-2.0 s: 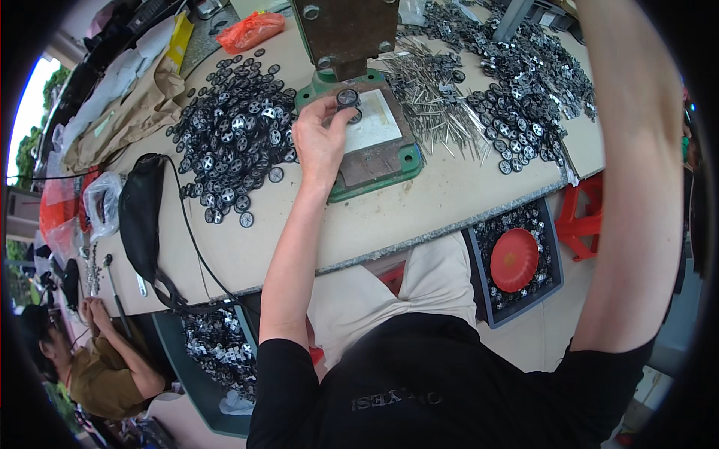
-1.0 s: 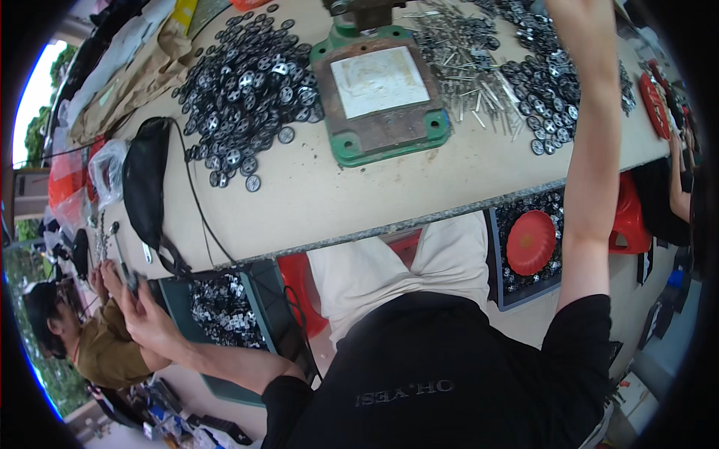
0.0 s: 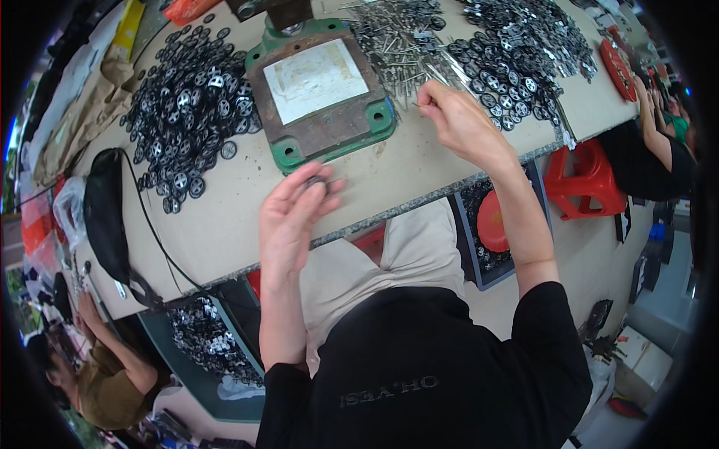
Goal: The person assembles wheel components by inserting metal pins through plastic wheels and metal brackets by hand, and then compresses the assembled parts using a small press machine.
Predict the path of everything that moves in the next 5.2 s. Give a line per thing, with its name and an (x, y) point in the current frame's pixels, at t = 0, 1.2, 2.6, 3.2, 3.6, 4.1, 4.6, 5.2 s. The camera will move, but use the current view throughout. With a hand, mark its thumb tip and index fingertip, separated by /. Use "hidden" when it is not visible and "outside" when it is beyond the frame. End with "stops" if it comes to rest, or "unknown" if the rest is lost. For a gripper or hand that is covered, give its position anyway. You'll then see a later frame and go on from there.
black plastic wheel: (318, 185) (347, 180) (351, 179) (353, 180) (353, 181) (362, 173) (349, 186) (348, 183)
metal bracket: hidden hidden (393, 139) (393, 142) (395, 148) (376, 166) (358, 172) (360, 171)
left hand: (316, 185)/(319, 164) (339, 184)/(346, 158) (349, 185)/(349, 157) (350, 185)/(350, 159) (350, 185)/(350, 158) (366, 185)/(356, 152) (338, 181)/(349, 157) (341, 180)/(349, 157)
right hand: (430, 110)/(426, 102) (431, 88)/(424, 78) (398, 155)/(394, 133) (398, 154)/(396, 134) (398, 161)/(395, 146) (383, 182)/(381, 165) (458, 57)/(458, 43) (460, 47)/(456, 40)

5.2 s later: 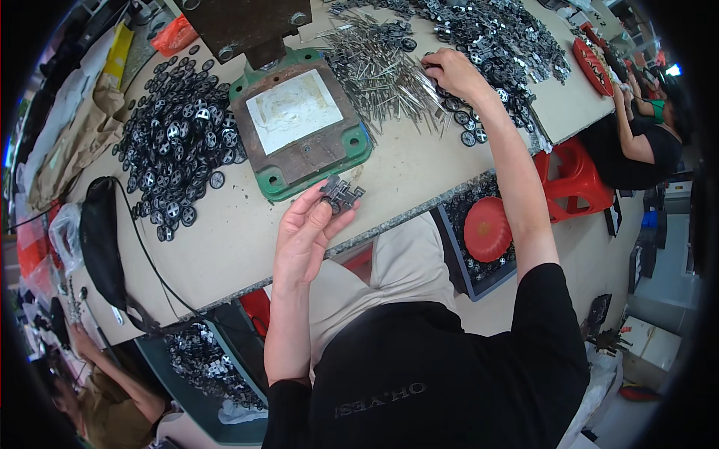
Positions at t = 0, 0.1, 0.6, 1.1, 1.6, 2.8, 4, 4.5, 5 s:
black plastic wheel: (330, 205) (331, 205) (335, 204) (339, 203) (343, 207) (293, 103) (297, 100) (296, 101) hidden
metal bracket: (340, 194) (341, 194) (345, 190) (347, 189) (353, 194) (288, 95) (291, 92) (292, 95) (137, 303)
black plastic wheel: (429, 59) (431, 59) (361, 167) (362, 169) (369, 179) (286, 85) (291, 82) (292, 86) hidden
right hand: (431, 66)/(427, 59) (434, 66)/(430, 62) (370, 172)/(357, 161) (372, 177)/(361, 159) (380, 192)/(362, 168) outside unknown

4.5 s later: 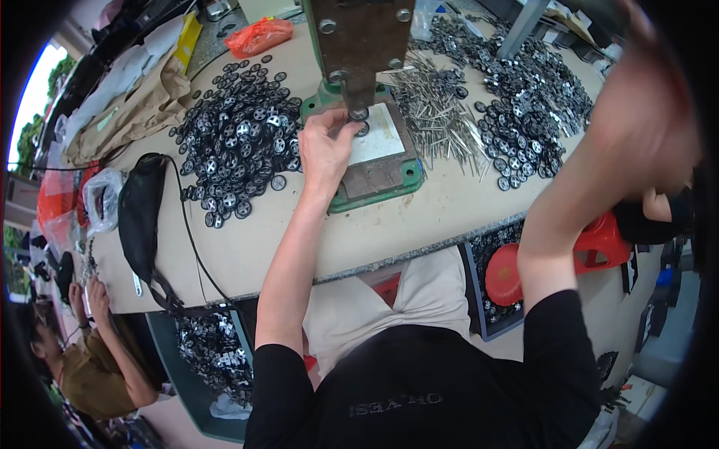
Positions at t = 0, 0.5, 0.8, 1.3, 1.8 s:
metal bracket: (357, 121) (168, 280) hidden hidden hidden
black plastic wheel: (277, 182) (277, 182) (277, 182) (276, 189) (279, 208)
left hand: (353, 121)/(344, 111) (170, 294)/(161, 279) (189, 312)/(177, 300) (282, 187)/(274, 178) (284, 211)/(272, 196)

